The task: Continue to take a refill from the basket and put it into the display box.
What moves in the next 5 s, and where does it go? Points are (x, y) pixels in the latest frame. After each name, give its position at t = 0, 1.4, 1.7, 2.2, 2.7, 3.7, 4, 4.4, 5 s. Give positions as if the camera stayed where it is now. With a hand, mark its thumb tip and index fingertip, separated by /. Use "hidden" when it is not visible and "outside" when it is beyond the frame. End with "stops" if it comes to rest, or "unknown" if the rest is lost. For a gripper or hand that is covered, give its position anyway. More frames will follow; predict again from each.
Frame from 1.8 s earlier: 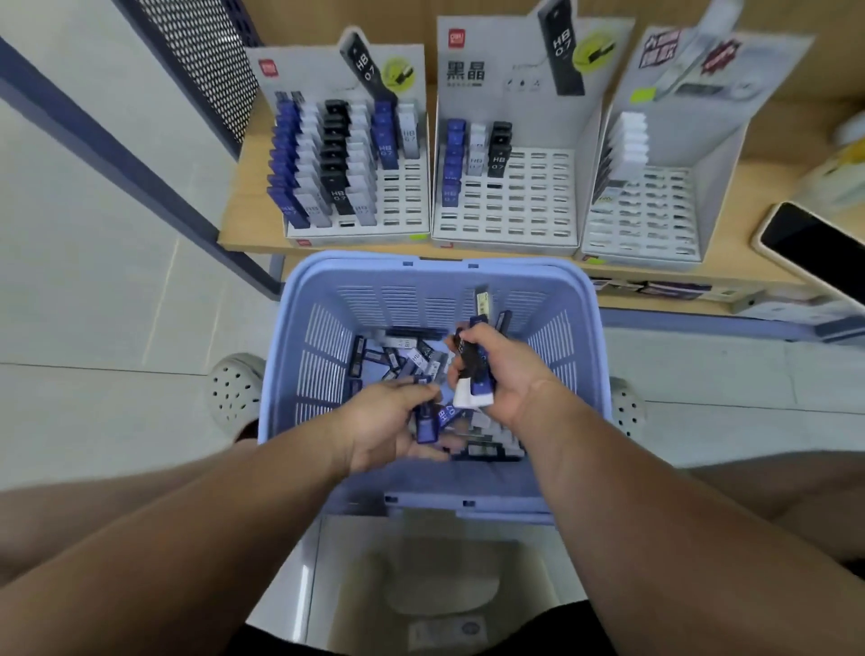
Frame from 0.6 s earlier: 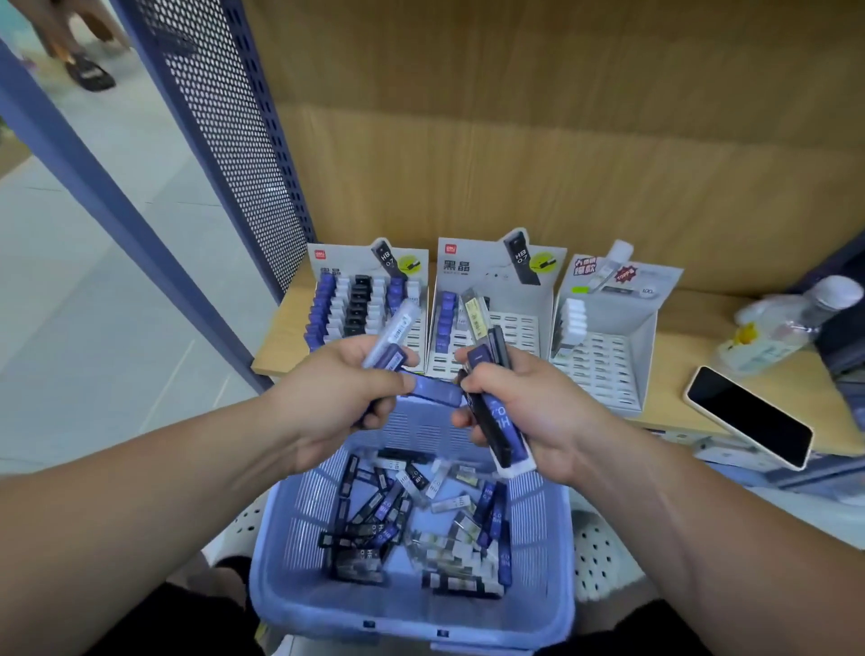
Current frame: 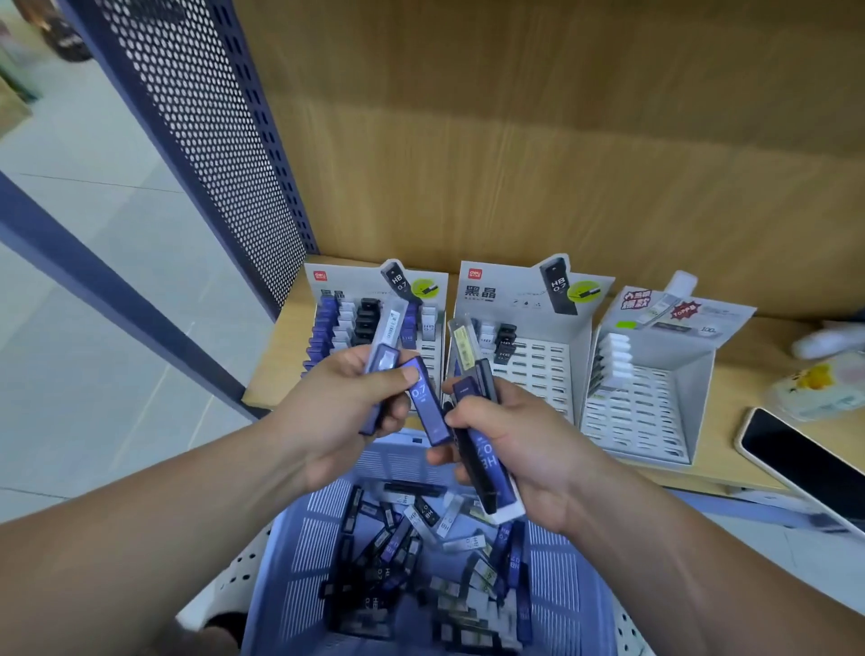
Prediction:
bunch of refill cases: (484, 436) (603, 441) (607, 437) (594, 435) (585, 431) (599, 433) (615, 433) (617, 434) (612, 441)
blue HB refill case: (427, 402) (466, 390) stops
blue HB refill case: (377, 390) hidden (467, 351) (516, 428) (518, 423) (535, 385) (466, 384) (460, 401) (459, 403)
pale lavender refill case: (389, 329) (477, 378) (475, 338) (505, 361) (503, 351) (503, 347) (449, 348) (464, 376) (472, 389)
left hand: (418, 373)/(418, 364) (460, 383)/(459, 392) (481, 358)/(478, 365) (531, 407)/(519, 407) (532, 397)/(509, 399) (516, 378)/(525, 390) (454, 372)/(426, 373) (451, 386)/(442, 398) (458, 391)/(461, 388)
right hand: (444, 415)/(439, 392) (570, 414)/(566, 397) (572, 410)/(571, 394) (551, 398)/(562, 391) (542, 406)/(540, 389) (555, 396)/(556, 390) (578, 402)/(581, 395) (581, 402)/(583, 395) (576, 410)/(578, 401)

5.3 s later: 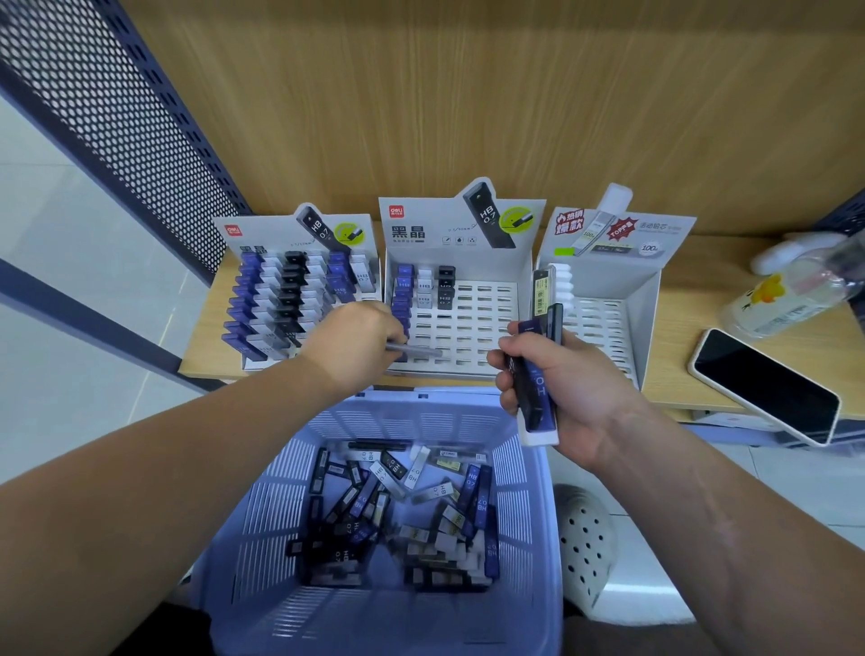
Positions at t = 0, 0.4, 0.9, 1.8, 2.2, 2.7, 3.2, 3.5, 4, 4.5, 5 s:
bunch of refill cases: (537, 372) (515, 356) (440, 355) (452, 337) (452, 340) (459, 339) (465, 340) (467, 340) (469, 342) (468, 340) (479, 324)
pale lavender refill case: (414, 350) (386, 299) (273, 287) (351, 267) (356, 268) (355, 280) (361, 280) (361, 279) (364, 281) (364, 282) hidden
black HB refill case: hidden hidden hidden hidden hidden hidden hidden hidden hidden (459, 361) (463, 343)
left hand: (396, 347)/(393, 353) (369, 303)/(367, 311) (236, 284)/(238, 280) (346, 255)/(345, 245) (339, 247)/(340, 247) (345, 260)/(336, 255) (351, 257)/(336, 263) (352, 255)/(338, 261) (354, 263)/(354, 263) (354, 263)/(353, 269) (433, 286)/(412, 290)
right hand: (496, 343)/(501, 334) (477, 326)/(482, 322) (397, 333)/(404, 327) (412, 311)/(417, 308) (412, 312)/(419, 308) (420, 312)/(428, 306) (426, 311)/(434, 306) (427, 312)/(435, 305) (429, 313)/(435, 308) (428, 310)/(436, 304) (447, 289)/(454, 288)

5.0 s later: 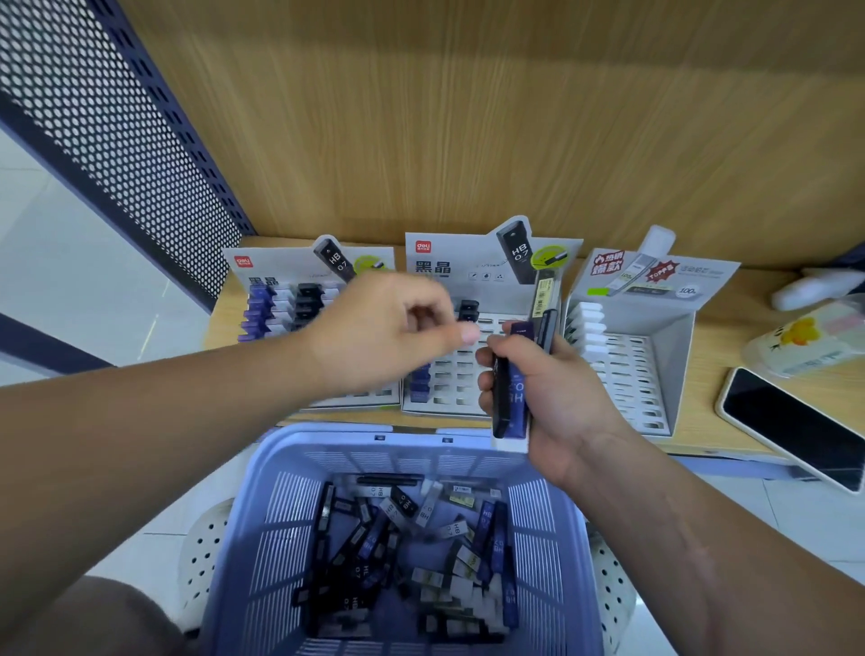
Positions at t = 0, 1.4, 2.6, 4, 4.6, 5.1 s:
bunch of refill cases: (519, 376) (426, 391) (450, 396) (453, 398) (444, 427) (479, 390)
black HB refill case: (501, 396) (288, 341) (304, 387) (303, 385) hidden hidden
blue HB refill case: (518, 392) (427, 407) (450, 408) (455, 407) (445, 436) (399, 336)
left hand: (476, 339)/(449, 340) (266, 356)/(291, 306) (290, 366)/(286, 363) (295, 375)/(286, 373) (415, 394)/(421, 382) (357, 331)/(338, 328)
right hand: (485, 338)/(490, 336) (369, 362)/(394, 356) (400, 363)/(413, 361) (413, 335)/(419, 355) (404, 355)/(397, 390) (449, 331)/(445, 348)

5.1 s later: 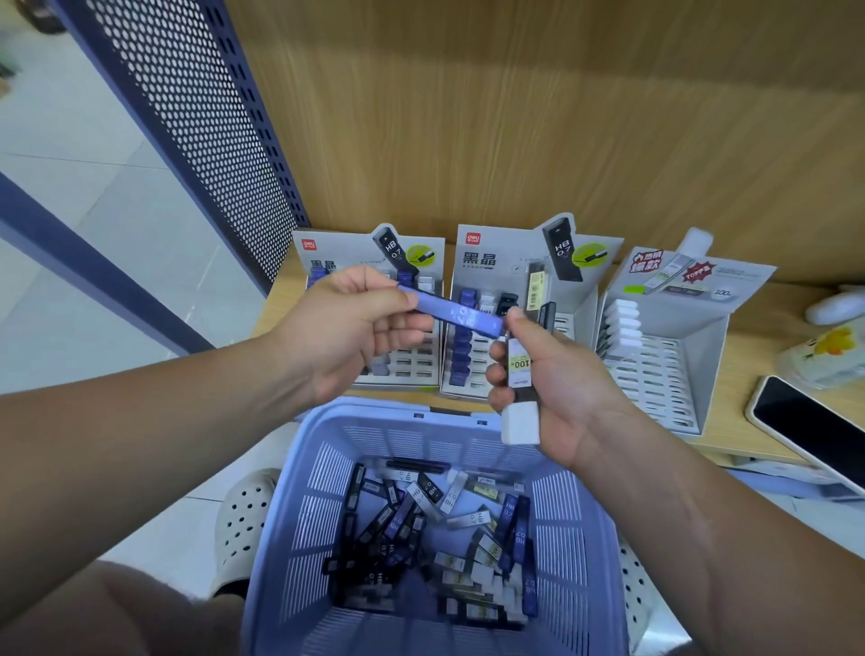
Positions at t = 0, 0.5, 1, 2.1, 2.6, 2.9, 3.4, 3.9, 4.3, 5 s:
bunch of refill cases: (523, 365) (498, 372) (518, 369) (528, 363) (529, 361) (579, 343) (705, 396) (744, 417) (745, 419) (735, 423)
blue HB refill case: (453, 312) (441, 351) (393, 288) (401, 313) stops
clear refill case with white cap: (520, 385) (491, 395) (509, 379) (526, 364) (530, 363) (600, 357) (794, 473) (757, 419) (714, 393) (707, 377)
clear refill case with white cap: hidden hidden hidden hidden hidden hidden hidden (792, 367) (785, 366) (759, 356)
left hand: (417, 305)/(403, 299) (452, 358)/(472, 332) (399, 286)/(393, 258) (390, 299)/(390, 300) (403, 305)/(410, 296) (564, 375)/(535, 379) (669, 475)/(666, 479) (616, 395)/(613, 383) (605, 358)/(615, 350) (616, 356)/(629, 348)
right hand: (500, 310)/(493, 327) (460, 332)/(462, 324) (485, 331)/(485, 332) (497, 325)/(497, 327) (501, 319)/(501, 324) (566, 297)/(559, 302) (698, 364)/(674, 374) (741, 372)/(719, 377) (742, 375)/(722, 381) (728, 372)/(700, 377)

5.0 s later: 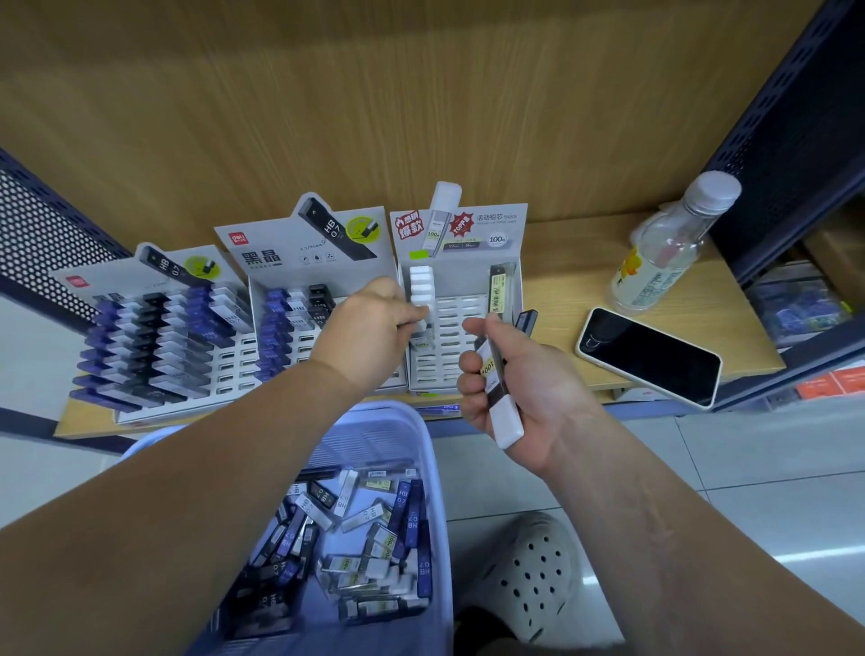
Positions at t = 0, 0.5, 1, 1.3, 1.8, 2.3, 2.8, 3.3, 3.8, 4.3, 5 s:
bunch of refill cases: (497, 365) (495, 366) (478, 373) (475, 384) (500, 366) (498, 374) (529, 354) (516, 352) (515, 327) hidden hidden
clear refill case with white cap: (420, 329) (426, 324) (425, 303) stops
clear refill case with white cap: (497, 295) (493, 297) (458, 301) (420, 332) (412, 335) (405, 370) (420, 333) (426, 340) (426, 317) stops
clear refill case with white cap: (497, 395) (497, 396) (488, 400) (489, 409) (504, 392) (516, 426) (522, 368) (511, 360) (488, 347) (414, 327) (431, 352)
black HB refill case: (524, 325) (520, 325) (495, 322) (483, 327) (508, 305) (484, 327) (560, 301) (554, 305) (558, 300) (511, 325) (543, 314)
left hand: (410, 324)/(421, 313) (413, 323)/(416, 330) (420, 283)/(427, 274) (397, 299)/(402, 303) (374, 376)/(373, 350) (424, 344)/(443, 306) (407, 322)/(407, 318) (418, 333)/(416, 333) (455, 367)/(456, 365) (374, 309)/(372, 289) (420, 338)/(431, 328)
right hand: (482, 317)/(459, 328) (476, 321)/(458, 334) (451, 327)/(430, 344) (433, 341)/(423, 358) (456, 307)/(452, 321) (441, 342)/(442, 345) (503, 307)/(492, 305) (498, 308)/(485, 306) (515, 288)/(497, 286) (480, 339)/(458, 343) (503, 320)/(487, 330)

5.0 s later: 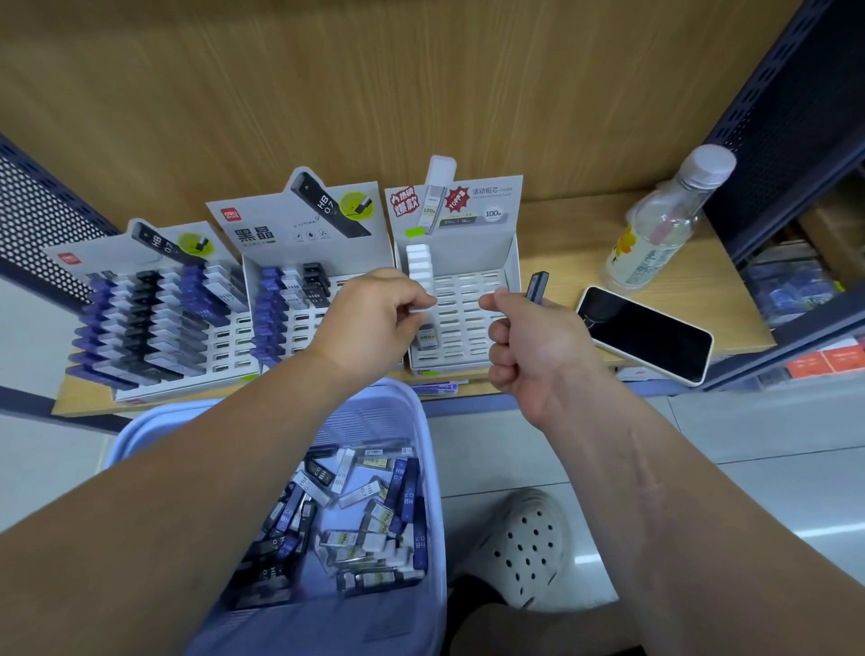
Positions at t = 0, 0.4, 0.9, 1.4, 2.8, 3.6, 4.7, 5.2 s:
blue plastic basket: (291, 521) (291, 521) (291, 521) (291, 521) (291, 521) (291, 521) (306, 516) (306, 507)
black HB refill case: (537, 288) (520, 285) (420, 291) (320, 307) stops
left hand: (415, 315)/(426, 305) (423, 322)/(429, 319) (289, 303)/(289, 275) (255, 332)/(254, 289) (253, 331)/(251, 289) (203, 394)/(222, 380) (113, 482)/(114, 444) (109, 483)/(113, 443)
right hand: (497, 296)/(481, 305) (482, 285)/(470, 306) (422, 287)/(390, 287) (336, 314)/(323, 293) (333, 301)/(320, 293) (313, 351)/(319, 356) (379, 517)/(383, 496) (355, 551)/(371, 507)

